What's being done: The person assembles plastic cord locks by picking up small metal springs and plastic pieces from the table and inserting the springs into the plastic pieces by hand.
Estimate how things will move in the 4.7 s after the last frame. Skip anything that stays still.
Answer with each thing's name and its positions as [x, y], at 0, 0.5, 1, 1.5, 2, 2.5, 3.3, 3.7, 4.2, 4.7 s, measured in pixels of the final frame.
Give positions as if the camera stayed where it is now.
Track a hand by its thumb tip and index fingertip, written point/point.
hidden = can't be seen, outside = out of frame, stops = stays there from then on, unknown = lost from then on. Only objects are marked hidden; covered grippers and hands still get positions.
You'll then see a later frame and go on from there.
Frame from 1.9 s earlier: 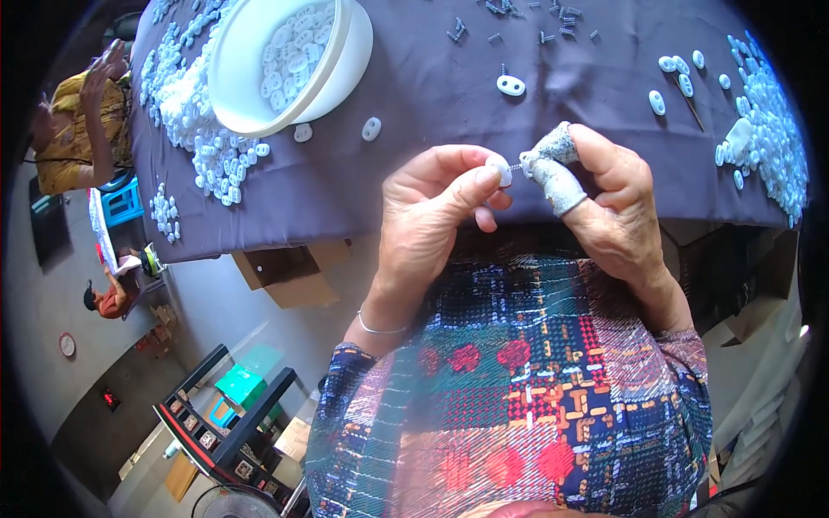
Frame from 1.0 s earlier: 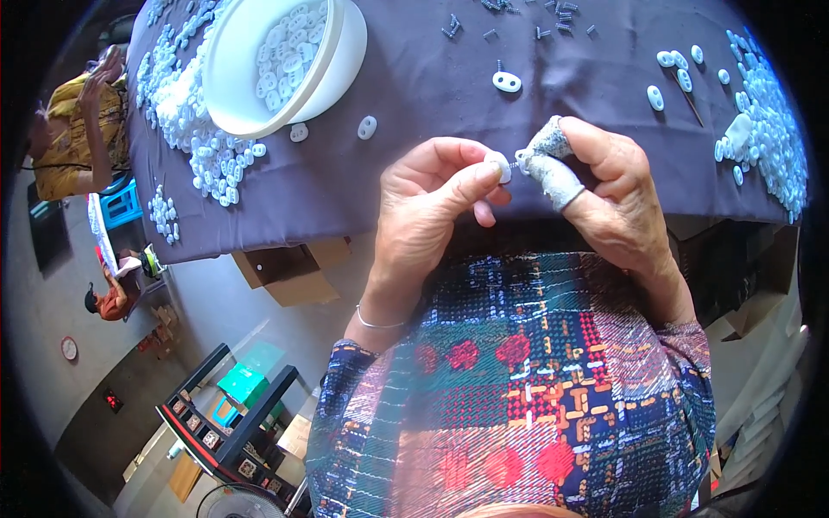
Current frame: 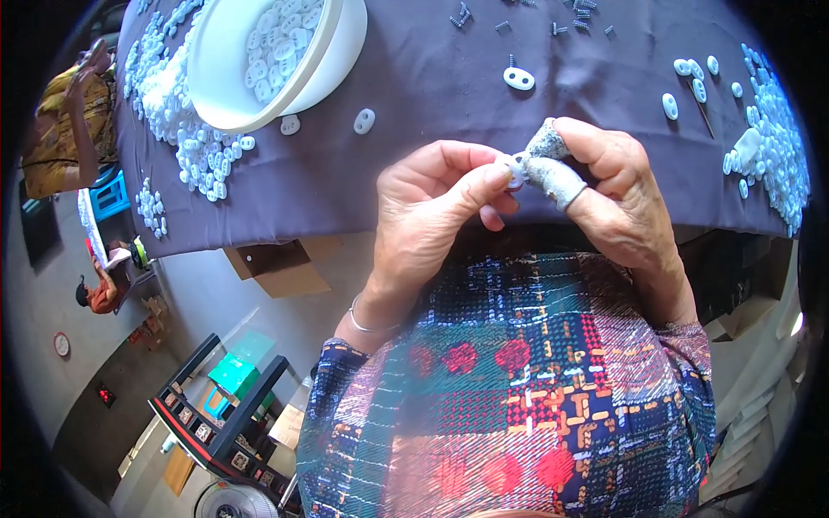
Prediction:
left hand: [499, 167]/[503, 160] [507, 171]/[505, 163] [509, 168]/[505, 162] [488, 152]/[493, 150] [497, 170]/[502, 166] [499, 173]/[496, 167] [502, 183]/[497, 174] [499, 171]/[496, 166] stops
right hand: [542, 174]/[542, 171] [545, 175]/[539, 179] [537, 170]/[532, 180] [518, 185]/[520, 134] [523, 184]/[526, 151] [523, 195]/[527, 174] [522, 208]/[525, 187] [520, 185]/[515, 162] [518, 179]/[520, 164] [514, 182]/[515, 167]

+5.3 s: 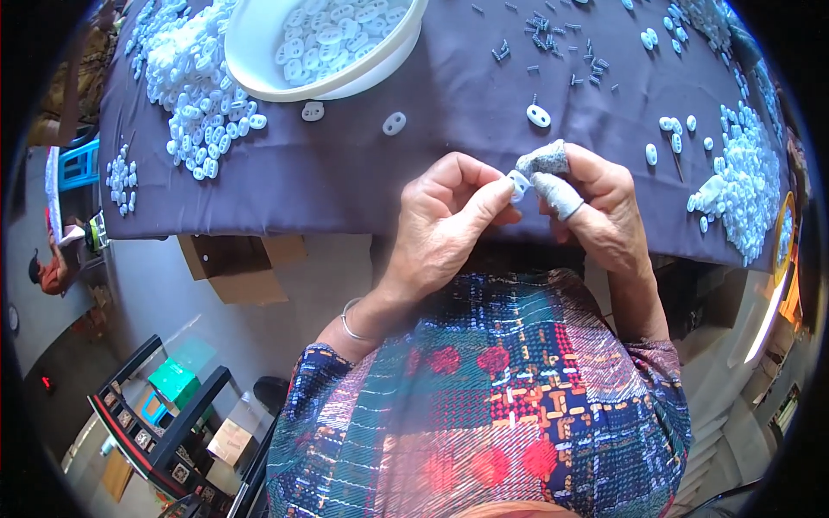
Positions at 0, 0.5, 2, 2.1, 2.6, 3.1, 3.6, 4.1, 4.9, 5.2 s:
white oval cord lock housing: [517, 185] [506, 185] [495, 181] [497, 180] [503, 175] [511, 172] [513, 185] [527, 159] [502, 140] [493, 133]
small white cord lock plunger: [526, 174] [515, 180] hidden hidden hidden hidden [551, 162] [555, 123] [550, 119] [546, 128]
left hand: [507, 184]/[507, 183] [506, 187]/[503, 180] [493, 189]/[490, 182] [495, 186]/[492, 180] [501, 182]/[498, 176] [509, 180]/[503, 176] [513, 177]/[509, 173] [524, 142]/[520, 135] [507, 123]/[497, 114] [500, 137]/[501, 116]
right hand: [538, 193]/[530, 183] [528, 185]/[520, 185] [510, 192]/[503, 192] [512, 191]/[506, 193] [514, 186]/[506, 195] [520, 181]/[511, 188] [565, 156]/[556, 166] [569, 118]/[556, 117] [558, 124]/[551, 121] [558, 133]/[551, 126]

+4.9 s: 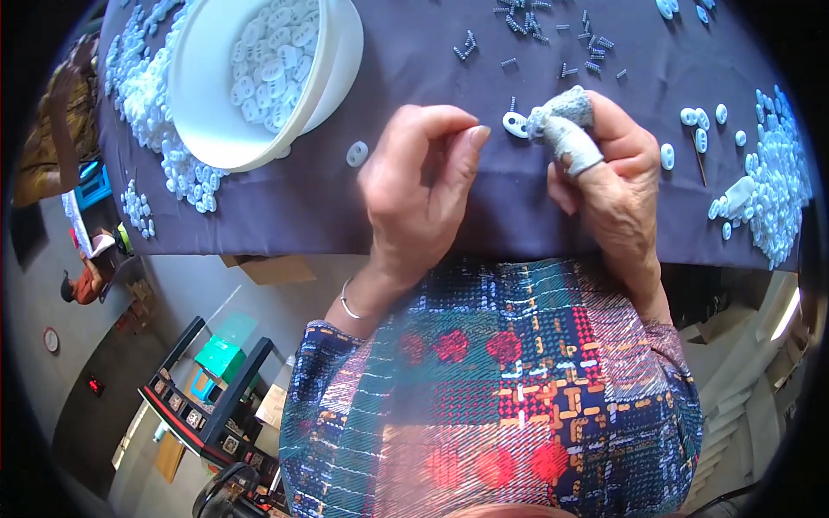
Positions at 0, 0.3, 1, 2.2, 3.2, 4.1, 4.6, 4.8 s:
white oval cord lock housing: [480, 152] [470, 144] hidden [470, 143] [484, 163] [488, 170] stops
small white cord lock plunger: [534, 127] [531, 136] [528, 144] [536, 149] [516, 164] [517, 169] [506, 171] [505, 171]
small metal spring: hidden hidden hidden [524, 147] [502, 165] [505, 171] hidden hidden
left hand: [482, 134]/[470, 125] [480, 145]/[476, 125] [510, 150]/[502, 141] [465, 150]/[459, 137] [467, 160]/[477, 147] [478, 171]/[477, 155] [485, 180]/[480, 158] [485, 178]/[479, 157]
right hand: [544, 134]/[536, 128] [545, 142]/[538, 132] [537, 169]/[533, 143] [547, 163]/[543, 149] [524, 177]/[522, 160] [530, 175]/[527, 166] [524, 185]/[522, 173] [523, 185]/[522, 167]

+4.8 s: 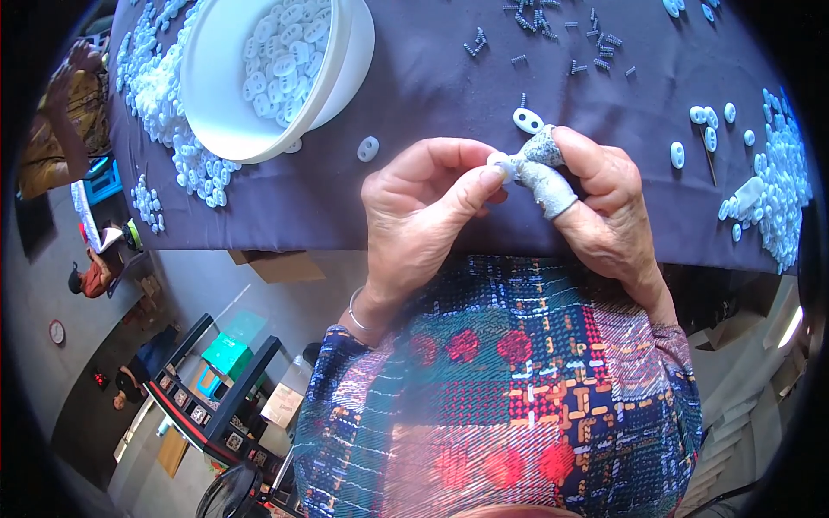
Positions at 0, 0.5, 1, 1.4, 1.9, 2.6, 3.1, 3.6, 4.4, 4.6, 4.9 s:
right hand: [532, 180]/[532, 161] [535, 181]/[535, 164] [532, 180]/[534, 166] [530, 177]/[531, 172] [525, 170]/[522, 164] [539, 182]/[538, 161] [545, 193]/[552, 177] [539, 188]/[541, 177] [523, 202]/[538, 175] [510, 196]/[530, 162] [513, 194]/[536, 173]

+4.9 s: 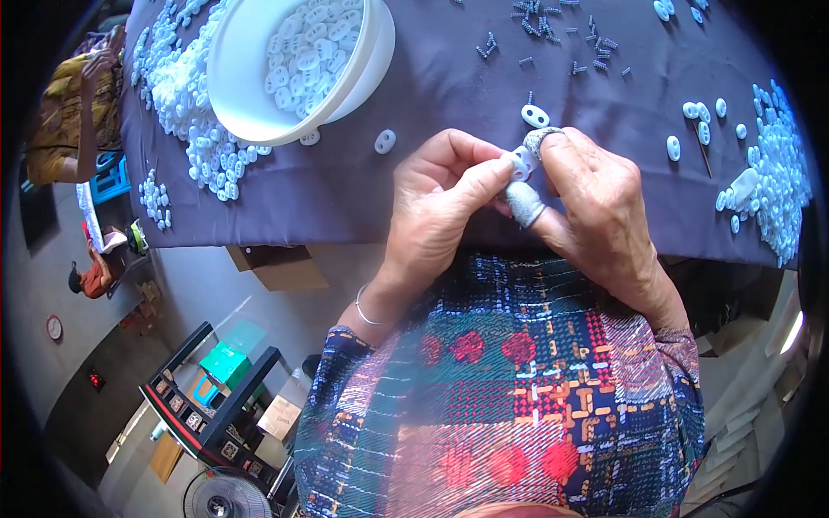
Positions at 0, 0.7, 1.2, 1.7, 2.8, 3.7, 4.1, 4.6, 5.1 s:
white oval cord lock housing: [521, 164] [520, 168] [519, 164] [521, 161] [519, 162] [514, 160] [509, 157] [511, 168] [501, 150]
small white cord lock plunger: [527, 155] hidden hidden hidden hidden hidden hidden [537, 143] [554, 143]
left hand: [503, 158]/[505, 155] [506, 165]/[506, 164] [505, 163]/[501, 161] [513, 164]/[511, 168] [514, 168]/[510, 172] [512, 164]/[507, 171] [508, 158]/[506, 165] [510, 160]/[510, 175] [497, 147]/[482, 147]
right hand: [522, 187]/[543, 165] [521, 191]/[542, 176] [519, 187]/[539, 177] [520, 186]/[538, 170] [522, 188]/[530, 162] [519, 183]/[526, 158] [530, 175]/[526, 146] [546, 141]/[538, 139] [573, 133]/[561, 137]

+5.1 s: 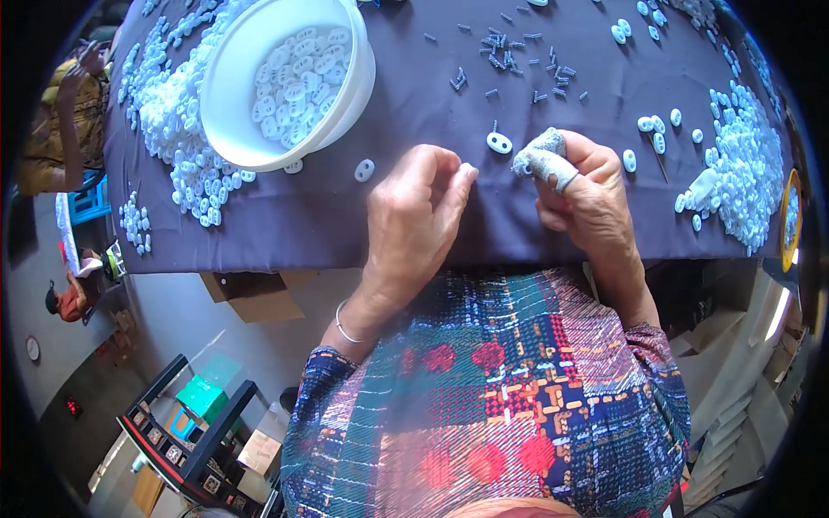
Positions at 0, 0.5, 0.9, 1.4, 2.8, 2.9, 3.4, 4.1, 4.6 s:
white oval cord lock housing: [473, 174] [462, 158] stops
small white cord lock plunger: [519, 166] [509, 180] [503, 175] [503, 189] [498, 182] [496, 181] [492, 178] [498, 178] [503, 181]
left hand: [467, 173]/[453, 173] [491, 190]/[488, 184] [472, 185]/[475, 180] [491, 198]/[488, 195] [480, 189]/[485, 182] [479, 187]/[483, 181] [476, 182]/[477, 175] [468, 178]/[474, 168] [491, 187]/[483, 185]
right hand: [536, 155]/[525, 160] [516, 181]/[508, 182] [515, 171]/[507, 178] [513, 204]/[505, 194] [509, 194]/[501, 183] [506, 193]/[501, 180] [503, 190]/[501, 177] [509, 188]/[503, 180] [511, 195]/[510, 189]

